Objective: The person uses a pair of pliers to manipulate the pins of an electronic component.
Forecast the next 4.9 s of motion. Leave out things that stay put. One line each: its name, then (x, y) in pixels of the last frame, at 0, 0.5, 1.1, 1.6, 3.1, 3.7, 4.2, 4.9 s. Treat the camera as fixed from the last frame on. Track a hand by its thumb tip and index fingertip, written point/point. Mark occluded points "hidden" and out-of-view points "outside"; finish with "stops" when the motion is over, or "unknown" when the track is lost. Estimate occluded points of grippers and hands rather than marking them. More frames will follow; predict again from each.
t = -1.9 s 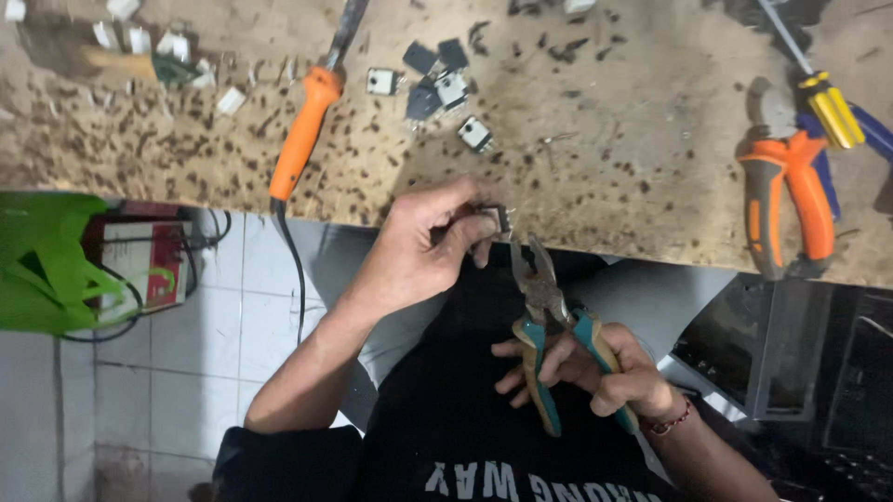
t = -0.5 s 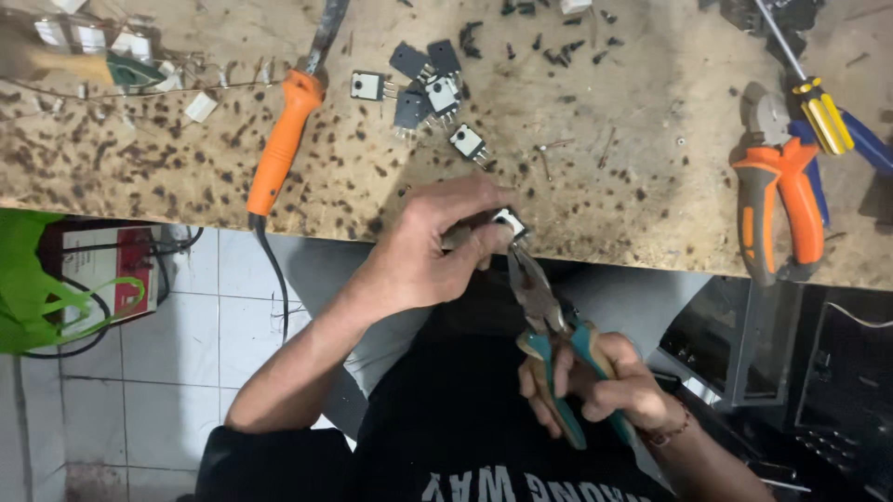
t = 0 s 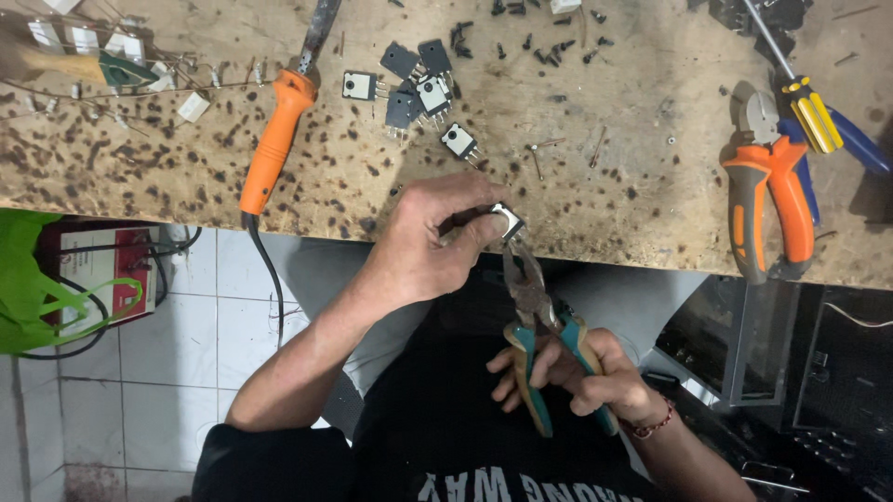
teal and tan handled pliers: (541, 322) (538, 322) (536, 326) (540, 329) (540, 341) stops
black three-pin transistor with metal back: (505, 222) (503, 228) (495, 227) (489, 225) (485, 237) stops
left hand: (503, 216)/(514, 218) (505, 224)/(519, 212) (488, 220)/(498, 227) (485, 217)/(490, 230) (485, 230)/(486, 244) (486, 234)/(490, 242) (498, 241)/(504, 250) (489, 234)/(498, 243)
right hand: (567, 400)/(535, 385) (558, 402)/(539, 384) (568, 404)/(549, 384) (580, 404)/(538, 385) (589, 389)/(542, 391) (588, 417)/(546, 408) (588, 408)/(542, 404) (584, 411)/(564, 408)

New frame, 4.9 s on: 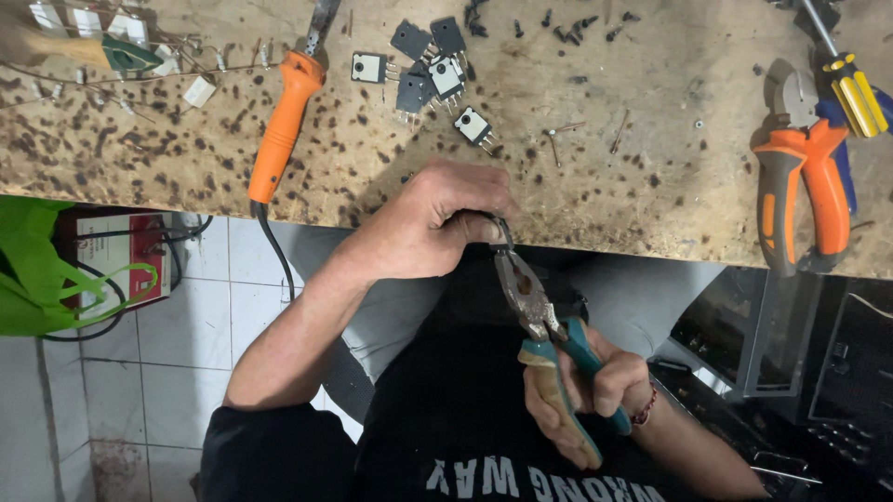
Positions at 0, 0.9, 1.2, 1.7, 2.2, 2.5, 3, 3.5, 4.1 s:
teal and tan handled pliers: (550, 337) (546, 341) (550, 335) (552, 334) (580, 339) (567, 319) (555, 315) (553, 316) (557, 310)
left hand: (503, 224)/(513, 234) (483, 221)/(508, 231) (488, 224)/(506, 235) (474, 219)/(512, 233) (497, 214)/(500, 228) (513, 220)/(500, 235) (514, 224)/(494, 240) (513, 225)/(498, 242) (511, 225)/(490, 241)
right hand: (599, 407)/(577, 403) (596, 421)/(545, 407) (598, 411)/(555, 400) (586, 409)/(561, 408) (607, 412)/(577, 402) (579, 390)/(554, 365) (565, 373)/(548, 350) (563, 359)/(553, 354) (571, 367)/(557, 350)

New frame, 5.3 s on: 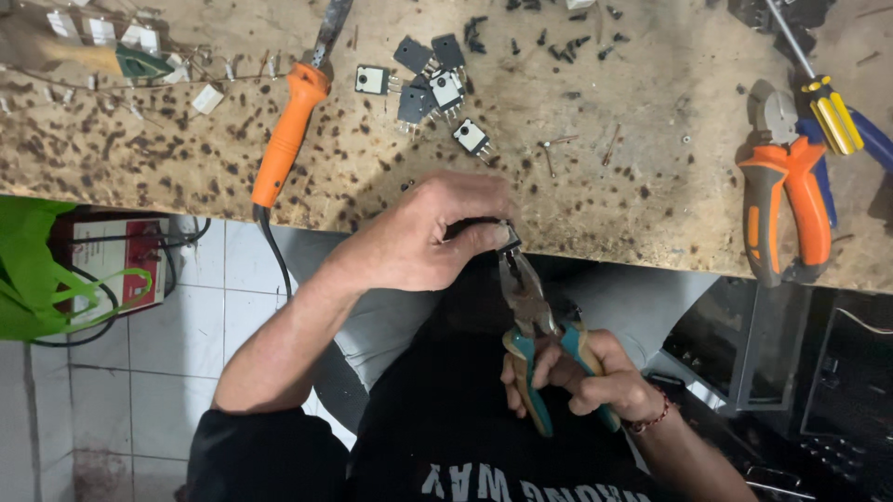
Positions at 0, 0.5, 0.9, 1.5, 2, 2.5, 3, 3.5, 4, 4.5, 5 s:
teal and tan handled pliers: (540, 330) (536, 334) (540, 338) (561, 342) (581, 348) (609, 354) (610, 344) (581, 330) (556, 329) (551, 317) (559, 318)
black three-pin transistor with metal back: (507, 236) (498, 243) (500, 247) (450, 149) hidden hidden hidden (437, 88) stops
black three-pin transistor with metal back: hidden hidden hidden hidden hidden hidden outside (520, 209) (514, 217) (499, 217) (494, 226)
left hand: (514, 234)/(504, 246) (509, 242)/(482, 253) (507, 245)/(494, 260) (442, 148)/(452, 162) (458, 63)/(487, 24) outside outside (521, 206)/(529, 188) (510, 218)/(513, 199) (498, 208)/(515, 204) (460, 225)/(486, 228)
right hand: (564, 400)/(540, 383) (564, 402)/(538, 389) (570, 406)/(544, 393) (584, 412)/(553, 384) (599, 416)/(569, 384) (632, 432)/(602, 394) (629, 421)/(598, 384) (602, 409)/(568, 379) (592, 412)/(552, 393) (578, 398)/(558, 377) (583, 383)/(566, 371)

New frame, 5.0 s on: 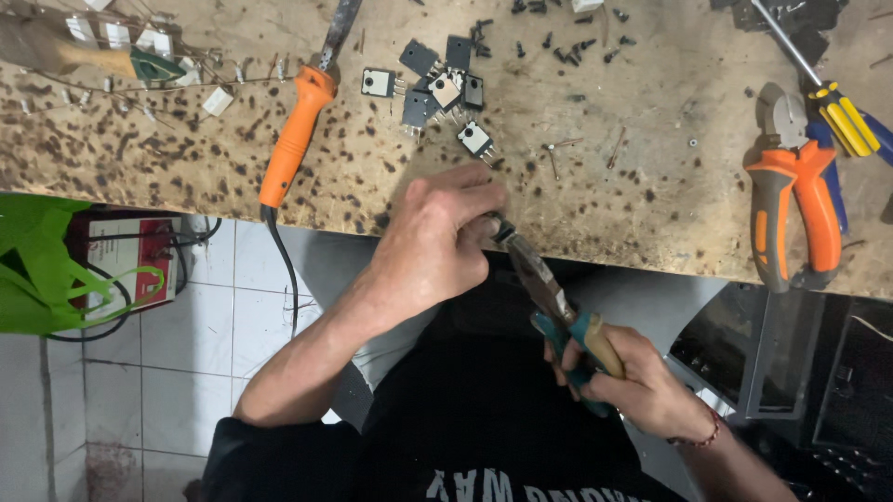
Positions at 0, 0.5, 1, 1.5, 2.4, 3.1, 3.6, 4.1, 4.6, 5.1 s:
left hand: (466, 226)/(492, 229) (495, 224)/(523, 228) (480, 230)/(467, 234) (480, 219)/(468, 229) (483, 224)/(480, 238) (490, 220)/(523, 222) (506, 230)/(514, 247) (494, 236)/(502, 255) (495, 239)/(530, 217) (486, 226)/(474, 232)
right hand: (587, 386)/(571, 374) (577, 386)/(549, 353) (573, 371)/(556, 359) (577, 383)/(553, 346) (573, 373)/(555, 348) (581, 386)/(558, 355) (600, 403)/(572, 382) (592, 390)/(568, 377) (582, 384)/(573, 367) (583, 389)/(557, 359)

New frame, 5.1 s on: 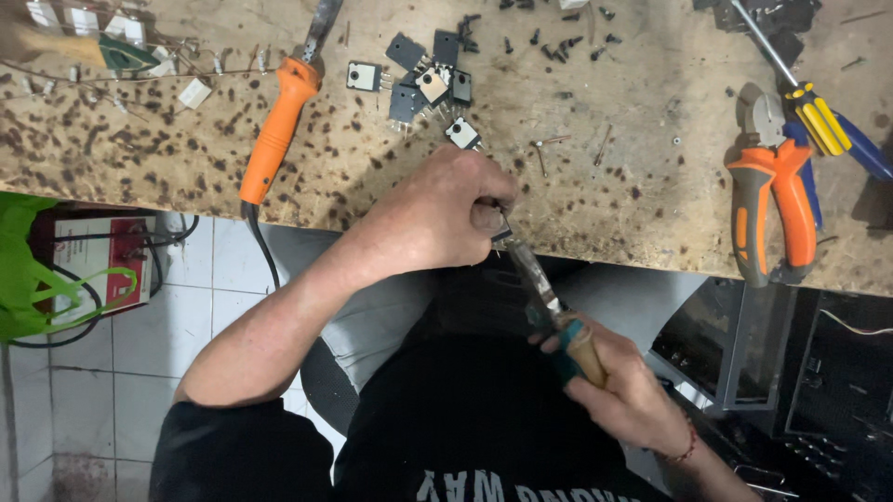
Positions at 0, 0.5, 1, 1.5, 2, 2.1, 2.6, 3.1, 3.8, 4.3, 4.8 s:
teal and tan handled pliers: (558, 318) (562, 310) (560, 328) (558, 327) (535, 328) (545, 329) (550, 321) (549, 326) (543, 326) stops
left hand: (473, 221)/(462, 227) (469, 222)/(463, 233) (487, 217)/(490, 239) (479, 213)/(481, 234) (477, 210)/(503, 227) (475, 209)/(507, 225) (478, 209)/(498, 227) (487, 218)/(490, 237) (493, 215)/(513, 233) (486, 219)/(499, 242) (482, 213)/(474, 227)
right hand: (571, 384)/(545, 354) (570, 361)/(556, 328) (599, 399)/(563, 383) (585, 392)/(575, 380) (545, 403)/(536, 385) (574, 408)/(546, 388) (559, 388)/(532, 359) (576, 395)/(550, 375) (553, 395)/(531, 366) (551, 387)/(534, 370) (548, 386)/(536, 369)

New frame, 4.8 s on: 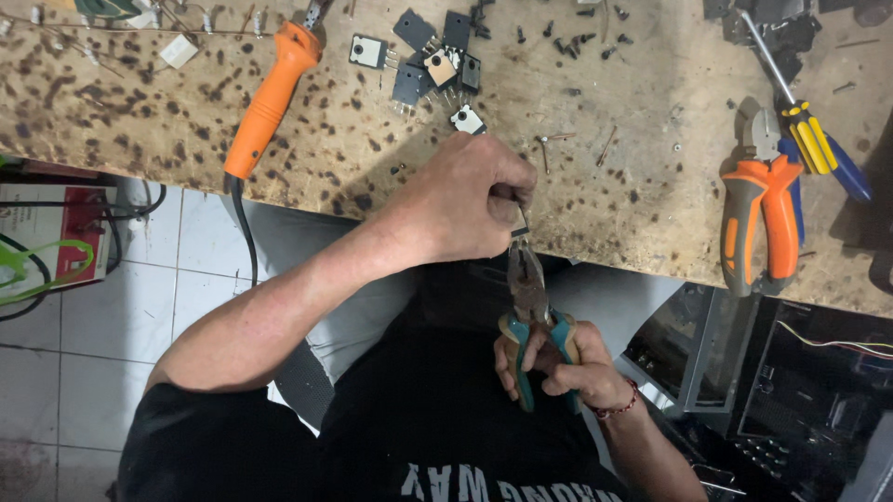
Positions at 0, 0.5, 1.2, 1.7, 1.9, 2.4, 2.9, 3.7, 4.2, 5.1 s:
teal and tan handled pliers: (534, 322) (530, 325) (541, 323) (535, 321) (541, 318) (551, 315) (538, 319) (544, 322) (592, 312) (709, 142)
black three-pin transistor with metal back: (516, 222) (515, 219) (507, 222) (506, 220) (505, 216) (527, 209) (505, 227) (503, 222) (503, 215) (572, 201)
left hand: (488, 205)/(480, 219) (491, 200)/(499, 228) (481, 220)/(465, 215) (476, 223)/(476, 229) (468, 219)/(474, 215) (492, 200)/(482, 206) (474, 232)/(527, 223) (485, 208)/(476, 227) (490, 211)/(509, 221) (571, 180)/(579, 193)
right hand: (540, 385)/(529, 367) (533, 392)/(526, 382) (538, 375)/(522, 349) (540, 360)/(532, 349) (544, 361)/(526, 345) (573, 393)/(530, 359) (559, 391)/(533, 372) (569, 394)/(533, 369) (574, 380)/(573, 358) (802, 206)/(839, 191)

